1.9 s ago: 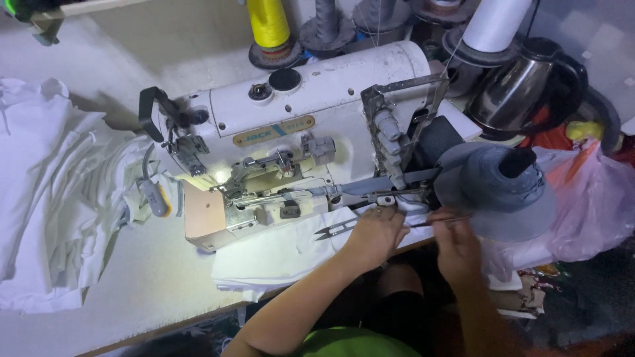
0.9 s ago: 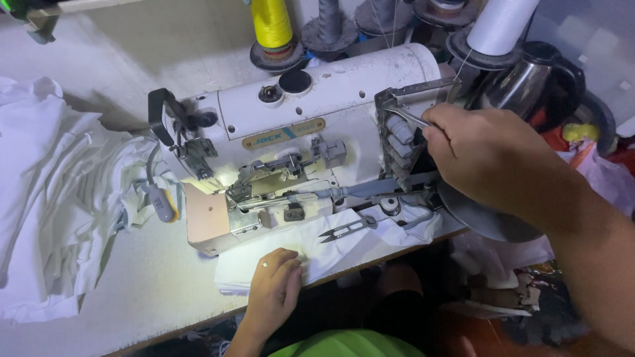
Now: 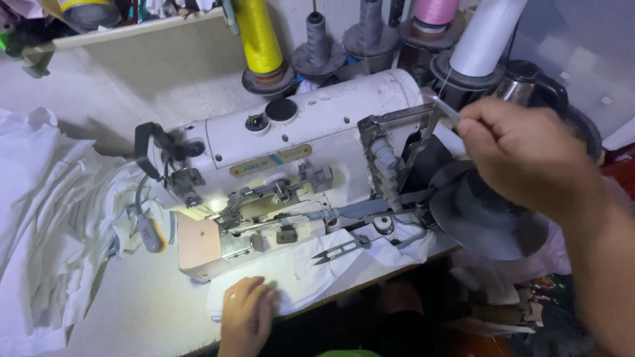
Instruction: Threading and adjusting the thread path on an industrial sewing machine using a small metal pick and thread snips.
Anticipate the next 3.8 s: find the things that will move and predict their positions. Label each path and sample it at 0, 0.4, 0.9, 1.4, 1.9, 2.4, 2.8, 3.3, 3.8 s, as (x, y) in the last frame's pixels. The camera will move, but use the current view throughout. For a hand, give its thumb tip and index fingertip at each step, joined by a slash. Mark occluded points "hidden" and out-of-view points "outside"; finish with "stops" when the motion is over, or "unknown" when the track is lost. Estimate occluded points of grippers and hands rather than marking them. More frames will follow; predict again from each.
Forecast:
curved metal tweezers: (449, 112) (430, 113) (426, 113) (424, 124) (432, 136) (425, 148) (410, 158) stops
left hand: (268, 297)/(272, 285) (197, 293)/(201, 285) (208, 292)/(209, 285) (211, 291)/(211, 287) (212, 291)/(213, 287) stops
right hand: (466, 124)/(461, 142) (446, 127)/(438, 135) (443, 126)/(436, 132) (440, 134)/(434, 141) (443, 147)/(434, 147) (436, 156)/(434, 173) (421, 172)/(414, 183) stops

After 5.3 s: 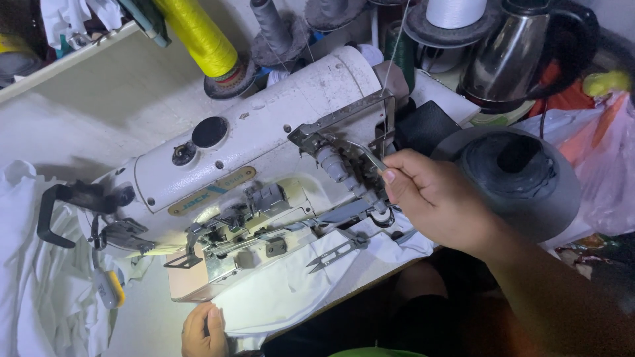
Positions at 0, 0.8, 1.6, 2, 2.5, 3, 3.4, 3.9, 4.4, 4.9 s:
curved metal tweezers: (377, 163) (374, 164) (377, 168) (373, 168) (421, 292) (421, 201) (379, 170) (371, 167) (377, 169) (376, 170)
left hand: (213, 312)/(216, 308) (213, 311)/(218, 308) (214, 312)/(218, 308) (214, 311)/(218, 308) (333, 309)/(327, 300) (345, 230)/(360, 222) (344, 218)/(341, 203) (340, 205)/(336, 228) (340, 204)/(318, 238) (317, 185)/(300, 218)
right hand: (388, 174)/(388, 188) (385, 174)/(383, 186) (389, 181)/(385, 185) (384, 181)/(382, 183) (430, 299)/(423, 308) (432, 221)/(423, 202) (393, 184)/(382, 169) (382, 177)/(383, 185) (392, 183)/(390, 187) (395, 187)/(389, 186)

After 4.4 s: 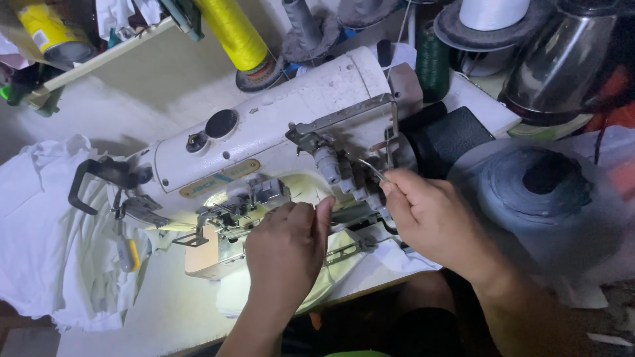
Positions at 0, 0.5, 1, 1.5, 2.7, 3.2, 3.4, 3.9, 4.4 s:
curved metal tweezers: (377, 174) (376, 175) (374, 177) (383, 179) (376, 173) (375, 175) (394, 189) (406, 241) (377, 280)
left hand: (333, 205)/(309, 235) (314, 184)/(294, 214) (314, 189)/(288, 213) (290, 194)/(301, 206) (261, 174)/(278, 189) (263, 194)/(268, 195) (273, 181)/(256, 192) (270, 182)/(251, 200) (303, 269)/(310, 260)
right hand: (390, 190)/(388, 193) (393, 194)/(388, 193) (387, 194)/(385, 197) (385, 189)/(388, 189) (381, 183)/(379, 186) (380, 188)/(382, 192) (403, 207)/(394, 196) (411, 252)/(396, 249) (383, 289)/(369, 284)

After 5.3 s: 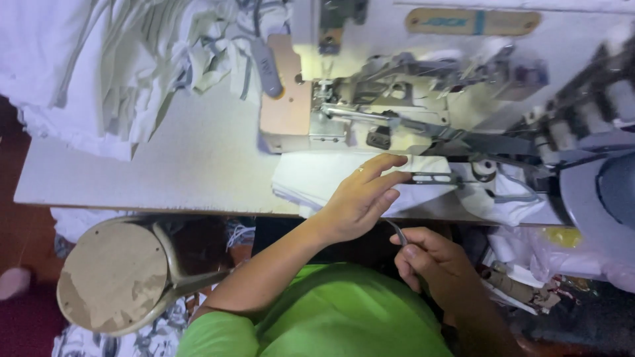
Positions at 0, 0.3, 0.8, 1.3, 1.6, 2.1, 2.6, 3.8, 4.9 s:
curved metal tweezers: (404, 242) (370, 243) (370, 246) (373, 243) (377, 240) (512, 172) (569, 138) (587, 116) (578, 119)
left hand: (394, 192)/(409, 177) (375, 186)/(387, 166) (377, 186)/(391, 168) (383, 189)/(398, 171) (395, 198)/(401, 167) (406, 210)/(406, 171) (342, 183)/(340, 170) (278, 168)/(274, 157) outside
right hand: (406, 249)/(390, 242) (370, 241)/(357, 239) (371, 242)/(356, 243) (372, 244)/(359, 245) (377, 241)/(368, 246) (510, 172)/(503, 160) (574, 136)/(570, 124) (589, 119)/(576, 107) (582, 126)/(569, 107)

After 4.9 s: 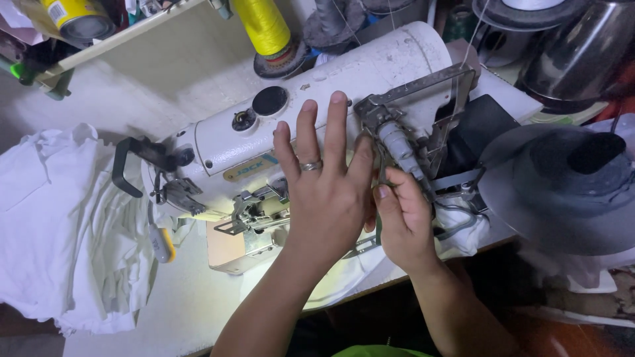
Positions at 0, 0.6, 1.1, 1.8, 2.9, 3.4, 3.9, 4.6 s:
curved metal tweezers: (381, 183) (388, 228) (366, 206) (328, 169) (370, 262) (355, 288) (340, 296) (352, 271)
left hand: (369, 160)/(364, 141) (316, 238)/(318, 233) (269, 281)/(269, 278) (279, 283)/(281, 282) (331, 276)/(336, 276) (315, 265)/(319, 267) (301, 274)/(301, 281) (303, 255)/(305, 250)
right hand: (383, 189)/(374, 176) (388, 243)/(379, 225) (342, 232)/(339, 217) (309, 180)/(324, 154) (379, 265)/(359, 262) (355, 285)/(341, 287) (341, 293)/(326, 296) (353, 271)/(342, 268)

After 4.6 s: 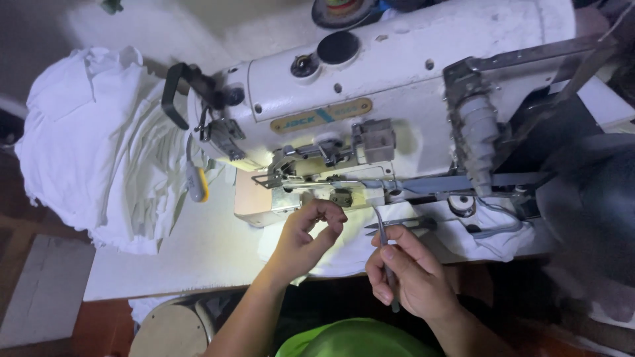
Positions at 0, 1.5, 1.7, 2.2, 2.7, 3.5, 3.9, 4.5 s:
curved metal tweezers: (386, 250) (401, 253) (406, 251) (399, 257) (396, 254) (419, 193) (404, 184) (402, 184)
left hand: (339, 223)/(342, 219) (380, 216)/(389, 207) (376, 214)/(388, 204) (381, 218)/(387, 216) (379, 217)/(383, 213) (271, 246)/(271, 236) (260, 243)/(260, 233) (261, 244)/(259, 234)
right hand: (388, 250)/(375, 245) (404, 255)/(390, 249) (409, 252)/(394, 248) (400, 256)/(387, 254) (399, 252)/(384, 249) (420, 196)/(408, 191) (408, 189)/(393, 185) (405, 190)/(390, 184)

